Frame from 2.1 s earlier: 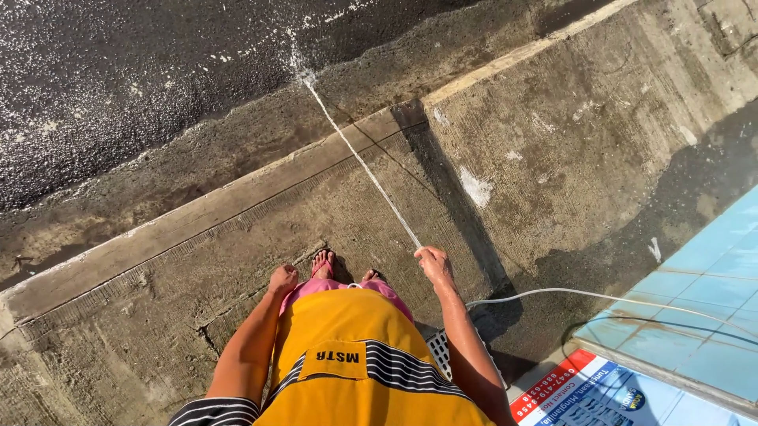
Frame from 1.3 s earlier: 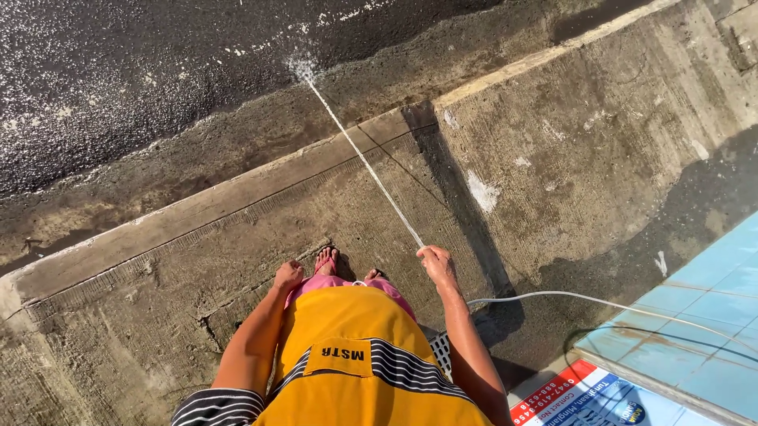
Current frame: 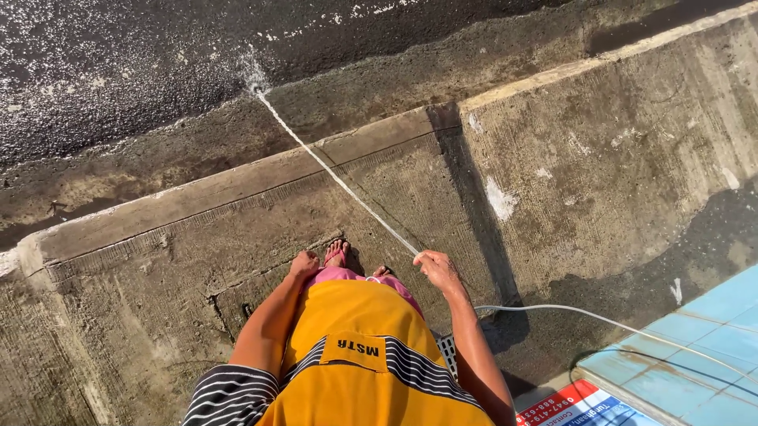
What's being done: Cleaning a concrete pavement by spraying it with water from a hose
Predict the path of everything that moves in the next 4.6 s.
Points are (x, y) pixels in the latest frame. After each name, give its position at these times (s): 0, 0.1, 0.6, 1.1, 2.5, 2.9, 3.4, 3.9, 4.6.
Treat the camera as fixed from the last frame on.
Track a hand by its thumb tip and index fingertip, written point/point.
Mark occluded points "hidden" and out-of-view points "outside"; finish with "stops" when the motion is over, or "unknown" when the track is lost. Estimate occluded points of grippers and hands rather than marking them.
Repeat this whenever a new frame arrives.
thin translucent water hose: (564, 308) (565, 307) (582, 312) (588, 321) (616, 326) (625, 324) (654, 318) (680, 293) (652, 253)
left hand: (326, 255)/(324, 257) (327, 254)/(324, 257) (329, 251)/(321, 258) (326, 252)/(323, 252) (325, 252)/(325, 251) (319, 253)/(324, 253) (325, 249)/(327, 249) (378, 211)/(372, 214) (390, 157)/(386, 168)
right hand: (419, 255)/(413, 264) (419, 255)/(413, 264) (456, 254)/(448, 257) (486, 254)/(477, 255) (564, 253)/(552, 251) (582, 249)/(569, 245) (621, 235)/(607, 231) (656, 205)/(644, 203) (543, 196)/(532, 198)

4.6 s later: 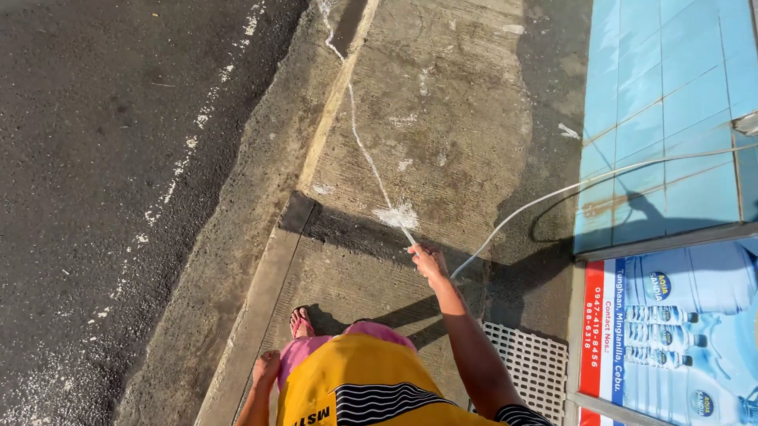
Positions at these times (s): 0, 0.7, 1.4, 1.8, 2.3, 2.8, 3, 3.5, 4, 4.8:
thin translucent water hose: (521, 209) (507, 226) (489, 195) (525, 220) (535, 238) (519, 218) (530, 217) (539, 214) (551, 155) (574, 155)
left hand: (278, 347)/(286, 355) (248, 337)/(252, 344) (258, 301)/(261, 303) (274, 288)/(280, 289) (315, 265)/(317, 266) (316, 266)/(317, 269) (327, 241)/(327, 248) (372, 188)/(365, 198) (359, 192)/(355, 201) (384, 187)/(388, 194)
right hand: (413, 245)/(407, 253) (426, 233)/(419, 235) (479, 237)/(469, 233) (490, 262)/(479, 259) (534, 275)/(524, 272) (535, 288)/(524, 282) (539, 284)/(528, 277) (535, 253)/(520, 250) (565, 195)/(553, 192) (589, 177)/(580, 173)

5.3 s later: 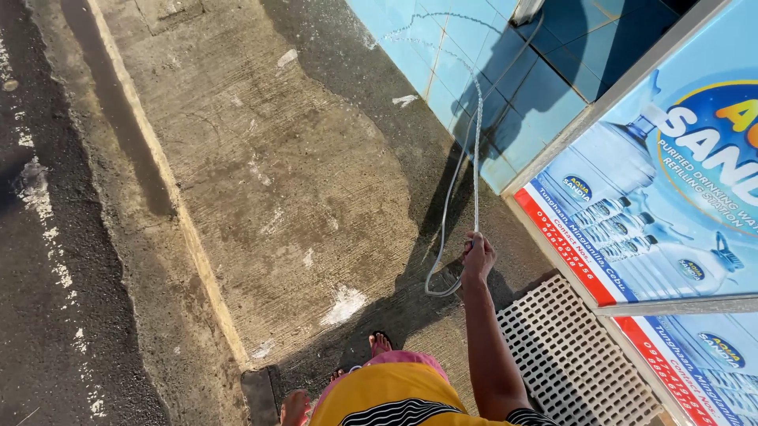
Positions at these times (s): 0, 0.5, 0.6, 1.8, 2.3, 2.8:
thin translucent water hose: (447, 207) (435, 206) (433, 206) (441, 205) (447, 182) (431, 171)
left hand: (304, 383)/(312, 386) (310, 368)/(315, 375) (314, 371)/(320, 379) (320, 379)/(327, 385) (312, 378)/(320, 378) (309, 393)/(318, 395)
right hand: (478, 232)/(466, 233) (491, 216)/(480, 218) (489, 220)/(478, 219) (456, 221)/(448, 225) (443, 209)/(434, 215) (430, 201)/(419, 206)

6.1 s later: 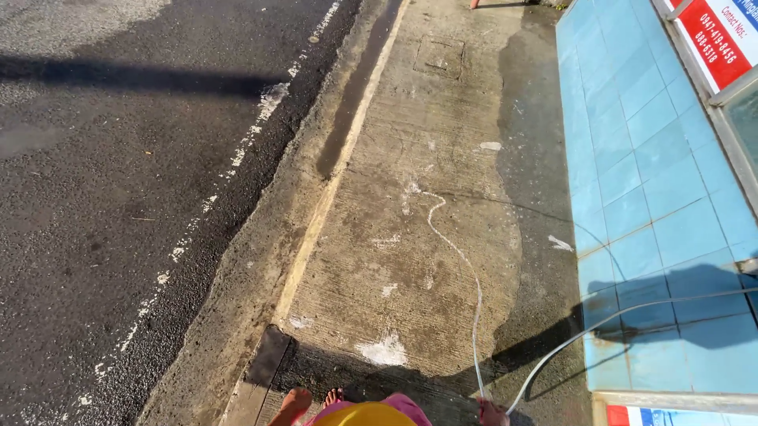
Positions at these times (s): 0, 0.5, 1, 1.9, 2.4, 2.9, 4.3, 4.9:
thin translucent water hose: hidden (517, 337) (516, 328) (526, 368) (519, 352) (571, 381) (491, 380) outside
left hand: (313, 388)/(314, 397) (308, 401)/(308, 412) (311, 402)/(309, 406) outside outside outside outside outside

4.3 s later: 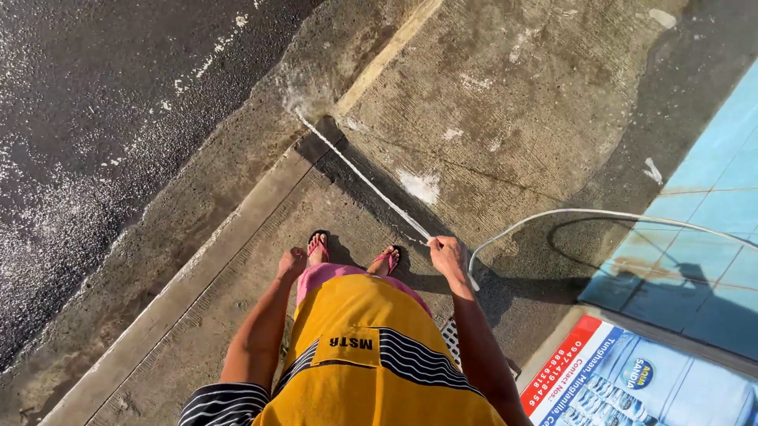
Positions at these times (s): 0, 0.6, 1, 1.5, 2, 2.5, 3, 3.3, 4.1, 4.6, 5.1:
thin translucent water hose: (533, 217) (519, 255) (504, 232) (503, 228) (513, 249) (527, 225) (550, 239) (580, 236) (623, 235) (634, 213) (577, 189)
left hand: (308, 248)/(311, 251) (283, 270)/(284, 268) (273, 259)/(269, 264) (280, 256)/(278, 255) (278, 248)/(282, 244) (281, 245)/(285, 246) (292, 245)/(295, 246) (334, 232)/(333, 234) (366, 214)/(356, 212) (391, 158)/(391, 167) (458, 125)/(451, 134)
right hand: (433, 238)/(431, 249) (440, 214)/(434, 219) (444, 211)/(442, 214) (442, 218)/(438, 224) (448, 227)/(440, 228) (434, 236)/(429, 238) (467, 229)/(458, 230) (494, 244)/(484, 243) (546, 236)/(535, 233) (595, 206)/(583, 201) (664, 144)/(656, 141)

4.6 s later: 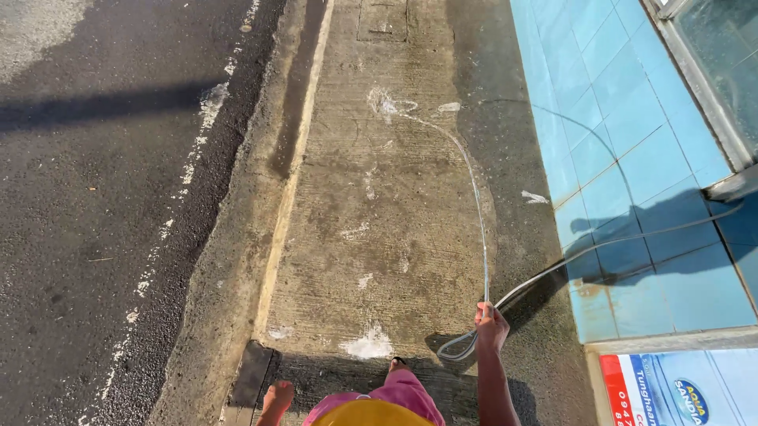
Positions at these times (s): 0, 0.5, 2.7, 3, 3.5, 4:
thin translucent water hose: (521, 286) (472, 282) (425, 98) (412, 93) (419, 73) (415, 69)
left hand: (292, 382)/(300, 387) (345, 292)/(346, 302) unknown
right hand: (489, 300)/(477, 301) (502, 207)/(494, 209) (454, 36)/(448, 40) (430, 26)/(425, 29) (428, 11)/(424, 16) (429, 8)/(424, 13)

